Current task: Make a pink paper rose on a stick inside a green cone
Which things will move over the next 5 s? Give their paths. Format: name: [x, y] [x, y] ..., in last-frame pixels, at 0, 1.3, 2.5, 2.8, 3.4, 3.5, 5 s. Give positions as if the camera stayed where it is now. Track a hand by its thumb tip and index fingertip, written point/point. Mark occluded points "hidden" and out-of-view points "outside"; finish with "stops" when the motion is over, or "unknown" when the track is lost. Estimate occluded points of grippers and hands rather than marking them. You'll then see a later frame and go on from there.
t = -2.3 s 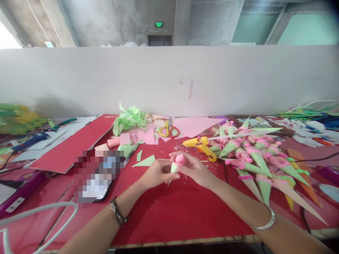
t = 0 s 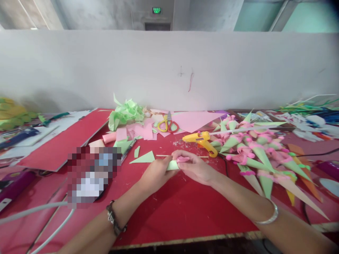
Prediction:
pink paper rose in green cone: [177, 163] [180, 170] [181, 165] [184, 165] [186, 167] [186, 166] [177, 164]
left hand: [178, 169]/[176, 166] [177, 177]/[177, 178] [182, 179]/[183, 172] [183, 176]/[182, 175] [181, 174]/[180, 175] [181, 174]/[181, 173] [171, 158]/[173, 153]
right hand: [178, 164]/[176, 160] [173, 179]/[169, 168] [176, 170]/[170, 163] [177, 172]/[172, 158] [175, 175]/[170, 169] [176, 174]/[171, 171] [172, 171]/[171, 167]

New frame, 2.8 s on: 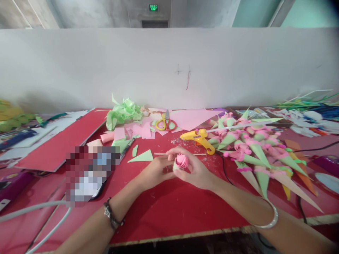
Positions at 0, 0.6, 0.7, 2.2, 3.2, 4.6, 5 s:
pink paper rose in green cone: [181, 162] [183, 164] [183, 164] [174, 162] stops
left hand: [180, 173]/[179, 173] [178, 171]/[177, 172] [178, 171]/[179, 171] [167, 156]/[170, 151] [170, 157]/[177, 154] [173, 161]/[179, 158] [174, 162]/[180, 158]
right hand: [174, 170]/[168, 155] [172, 173]/[167, 167] [172, 172]/[168, 169] [170, 169]/[169, 165] [170, 168]/[167, 164] [171, 171]/[169, 170] [171, 172]/[168, 169]

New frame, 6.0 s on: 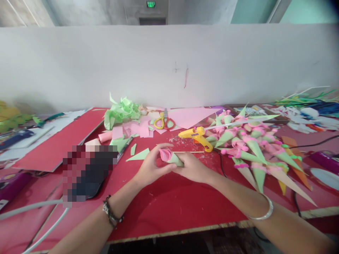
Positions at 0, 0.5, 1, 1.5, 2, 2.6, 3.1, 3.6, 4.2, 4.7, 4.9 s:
pink paper rose in green cone: [170, 157] [173, 178] [165, 172] [163, 151] [167, 151] [168, 152] [170, 153] [174, 154] [177, 152] [171, 168] [170, 163]
left hand: [175, 164]/[172, 148] [184, 178]/[180, 176] [187, 186]/[175, 182] [173, 157]/[172, 160] [171, 157]/[171, 171] [174, 160]/[169, 172] [176, 160]/[171, 168] [177, 162]/[174, 159] [174, 164]/[170, 163] [170, 164]/[171, 165] [172, 166]/[173, 167]
right hand: [169, 166]/[168, 165] [172, 176]/[177, 178] [172, 189]/[174, 188] [169, 164]/[170, 169] [179, 154]/[170, 148] [176, 156]/[172, 155] [176, 155]/[174, 157] [176, 156]/[175, 159] [177, 154]/[176, 138] [168, 173]/[167, 164] [169, 169]/[169, 164]

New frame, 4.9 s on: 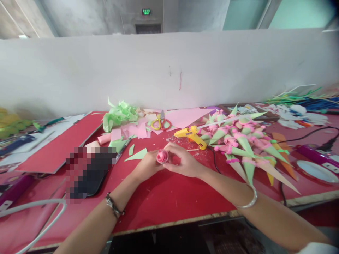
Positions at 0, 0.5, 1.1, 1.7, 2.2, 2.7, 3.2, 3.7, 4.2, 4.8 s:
pink paper rose in green cone: [162, 157] [167, 151] [161, 162] [154, 162] [155, 160] [155, 168] stops
stack of light green paper leaves: hidden hidden hidden hidden [106, 122] [144, 144] [151, 153] stops
left hand: [168, 164]/[169, 164] [171, 165]/[163, 171] [150, 146]/[152, 158] unknown
right hand: [164, 166]/[164, 160] [165, 155]/[166, 157] [158, 163]/[168, 170] [150, 155]/[164, 167] [151, 157]/[163, 167] [155, 146]/[158, 153] [153, 153]/[157, 157] [153, 154]/[157, 157] [154, 156]/[157, 158] [152, 155]/[157, 159]

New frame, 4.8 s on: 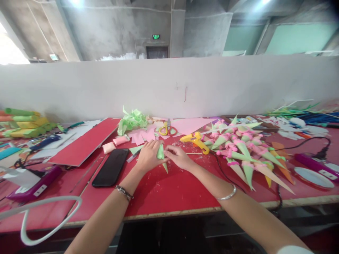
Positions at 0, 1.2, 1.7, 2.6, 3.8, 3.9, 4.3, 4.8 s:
stack of light green paper leaves: [160, 152] [158, 150] [160, 150] [162, 151] [155, 147] [155, 150] [150, 149] [153, 163]
left hand: [168, 157]/[163, 145] [166, 158]/[163, 147] [166, 158]/[165, 148] [168, 156]/[165, 146] [158, 158]/[155, 168] [157, 155]/[153, 167] [155, 158]/[150, 170] [162, 173]/[159, 156]
right hand: [163, 152]/[166, 157] [162, 153]/[165, 159] [164, 155]/[169, 160] [165, 150]/[171, 157] [160, 155]/[167, 161] [160, 153]/[168, 160] [157, 154]/[159, 158] [162, 163]/[164, 168]

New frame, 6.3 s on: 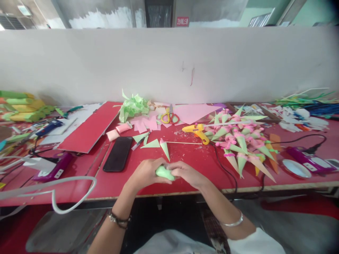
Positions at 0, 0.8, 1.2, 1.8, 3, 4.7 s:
stack of light green paper leaves: [164, 173] [160, 168] [139, 150] [137, 136] stops
single light green paper leaf: hidden [174, 161] [207, 144] hidden hidden hidden
left hand: [172, 183]/[165, 169] [168, 175]/[161, 167] [146, 151]/[142, 149] [160, 154]/[168, 142] [155, 152]/[169, 138] unknown
right hand: [169, 173]/[166, 175] [179, 152]/[175, 153] [203, 145]/[202, 139] [161, 162]/[158, 138] [135, 168]/[149, 129] [124, 198]/[124, 153]

